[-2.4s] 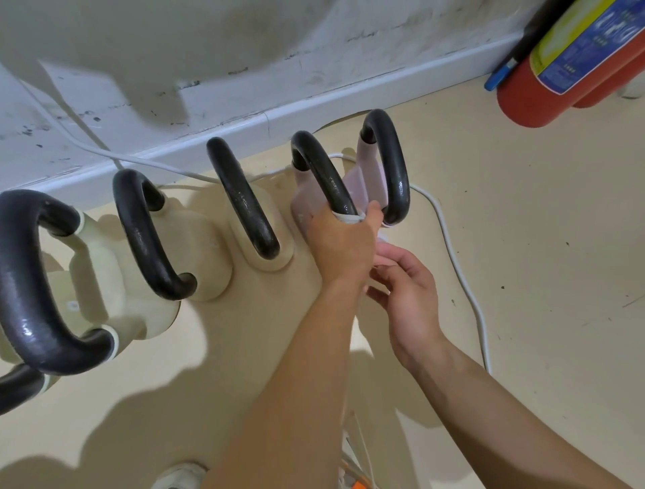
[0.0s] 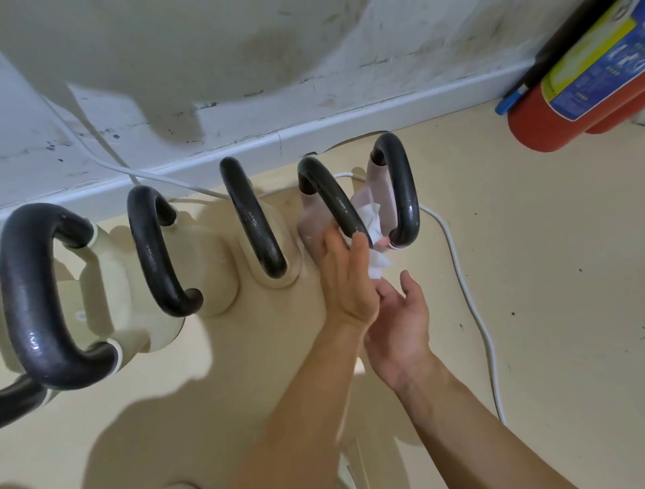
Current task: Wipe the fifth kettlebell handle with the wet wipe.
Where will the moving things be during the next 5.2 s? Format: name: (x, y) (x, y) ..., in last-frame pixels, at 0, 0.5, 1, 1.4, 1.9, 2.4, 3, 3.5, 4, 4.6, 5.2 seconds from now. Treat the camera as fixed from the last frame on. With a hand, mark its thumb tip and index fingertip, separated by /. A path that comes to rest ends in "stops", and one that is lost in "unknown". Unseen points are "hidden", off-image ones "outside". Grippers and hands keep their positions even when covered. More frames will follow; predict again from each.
white wet wipe: hidden hidden (345, 266) (338, 304) (363, 282) (343, 261) (338, 235) (334, 251) (333, 244) (345, 246) (343, 214)

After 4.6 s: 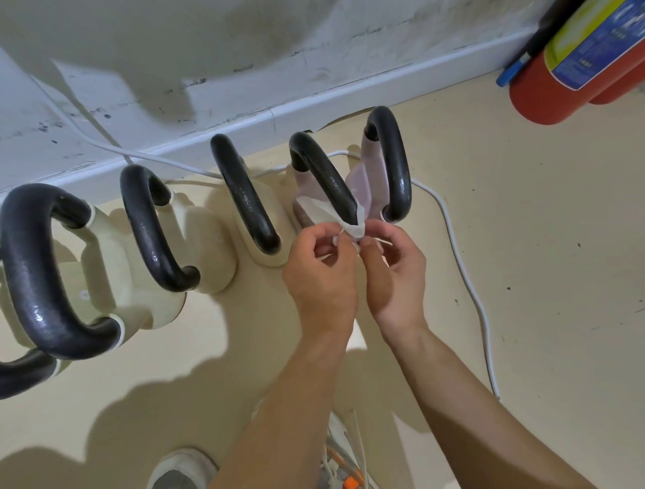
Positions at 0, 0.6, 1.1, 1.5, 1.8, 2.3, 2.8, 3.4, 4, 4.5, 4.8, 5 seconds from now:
white wet wipe: (338, 222) (334, 189) (332, 201) (301, 154) (302, 145) (304, 132) (293, 136) (306, 158) (307, 156) (313, 174) (309, 180) (293, 165)
left hand: (343, 235)/(340, 228) (322, 183)/(324, 177) (325, 213)/(331, 204) (315, 184)/(319, 150) (303, 140)/(316, 136) (285, 135)/(288, 124) (306, 151)/(322, 156) (305, 157)/(315, 144) (301, 182)/(312, 178) (298, 182)/(352, 145) (320, 155)/(338, 158) (313, 131)/(320, 151)
right hand: (364, 240)/(359, 225) (356, 228)/(345, 179) (350, 232)/(347, 184) (329, 131)/(295, 149) (321, 88)/(292, 153) (352, 81)/(291, 139) (346, 67)/(294, 119) (350, 125)/(337, 144) (352, 160)/(342, 174) (349, 169)/(337, 190) (326, 180)/(335, 192) (343, 164)/(337, 191)

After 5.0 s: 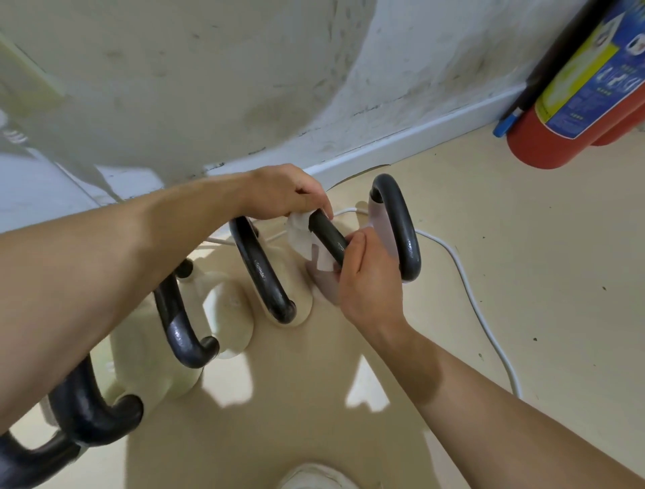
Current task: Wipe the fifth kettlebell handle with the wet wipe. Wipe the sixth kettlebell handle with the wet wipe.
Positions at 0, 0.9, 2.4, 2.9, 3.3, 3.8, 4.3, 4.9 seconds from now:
white wet wipe: (304, 234) (302, 243) (311, 241) (310, 258) (384, 223) (415, 231) (401, 244) (394, 234)
left hand: (322, 202)/(329, 220) (343, 177)/(326, 237) (263, 186)/(287, 208) (306, 268)/(318, 248) (402, 231)/(369, 216) (374, 208)/(363, 179) (354, 233)/(376, 205) (349, 203)/(361, 159)
right hand: (351, 233)/(347, 256) (354, 237)/(350, 251) (349, 236)/(351, 255) (360, 244)/(346, 263) (456, 203)/(394, 225) (463, 193)/(455, 193) (433, 217)/(430, 231) (390, 189)/(385, 237)

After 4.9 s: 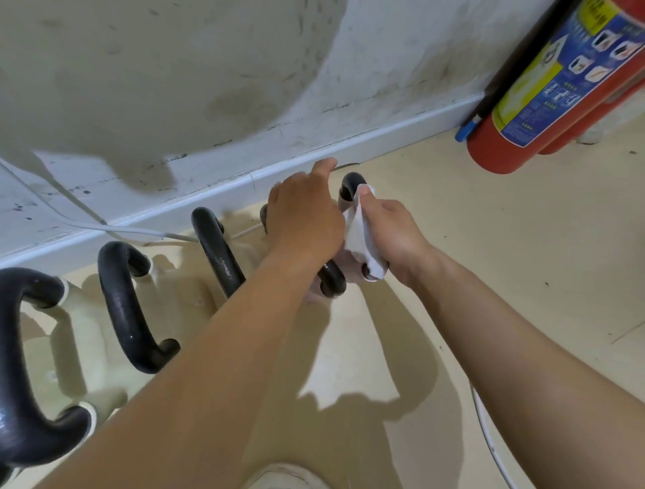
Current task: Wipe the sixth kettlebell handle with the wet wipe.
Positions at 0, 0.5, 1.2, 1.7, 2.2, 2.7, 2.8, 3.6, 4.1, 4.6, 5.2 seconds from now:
white wet wipe: (363, 232) (358, 210) (359, 216) (360, 215) (382, 256) (363, 248) (368, 237) (374, 225) (350, 200) hidden hidden
left hand: (318, 200)/(331, 157) (328, 195)/(368, 169) (306, 189)/(350, 164) (313, 188)/(342, 162) (316, 186)/(345, 168) (318, 190)/(341, 174) (318, 188)/(344, 166) (328, 170)/(336, 155) (323, 168)/(319, 162) (374, 189)/(353, 180) (347, 190)/(354, 196)
right hand: (359, 187)/(354, 235) (353, 207)/(365, 213) (354, 217)/(365, 226) (339, 213)/(359, 230) (365, 248)/(371, 256) (338, 223)/(348, 235) (351, 235)/(361, 253) (358, 168)/(340, 205) (387, 186)/(371, 185) (358, 232)/(369, 244) (347, 237)/(359, 209)

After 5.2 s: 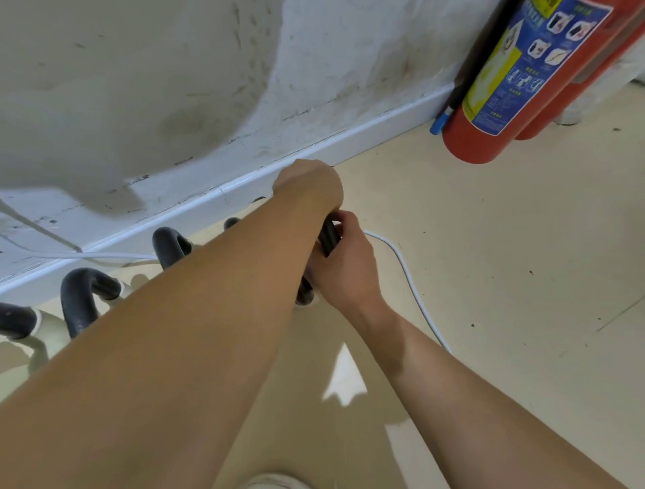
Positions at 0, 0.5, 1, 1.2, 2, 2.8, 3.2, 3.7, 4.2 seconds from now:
white wet wipe: hidden (322, 202) (329, 195) (288, 175) (325, 184) (328, 192) (315, 206) (298, 224) (296, 233)
left hand: (311, 197)/(318, 202) (330, 192)/(321, 210) (323, 186)/(326, 195) (305, 207)/(310, 191) (329, 169)/(326, 188) (325, 182)/(325, 173) (336, 186)/(298, 204) (325, 189)/(293, 191) (348, 212)/(315, 218)
right hand: (313, 244)/(323, 215) (316, 246)/(342, 206) (323, 252)/(349, 201) (317, 251)/(352, 201) (309, 239)/(334, 228) (312, 236)/(338, 245) stops

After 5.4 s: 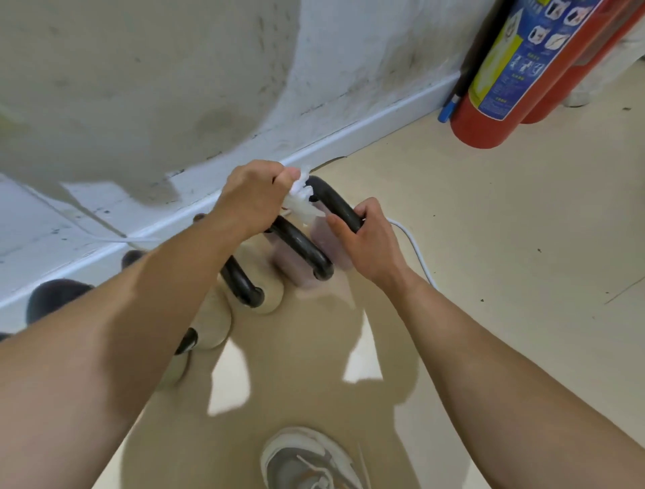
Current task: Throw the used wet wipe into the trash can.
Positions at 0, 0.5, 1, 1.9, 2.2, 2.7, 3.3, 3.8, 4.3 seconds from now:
white wet wipe: (300, 198) (82, 359) hidden hidden hidden hidden hidden hidden hidden
left hand: (292, 165)/(276, 195) (76, 341)/(52, 303) unknown
right hand: (332, 215)/(357, 222) (100, 325)/(110, 320) unknown

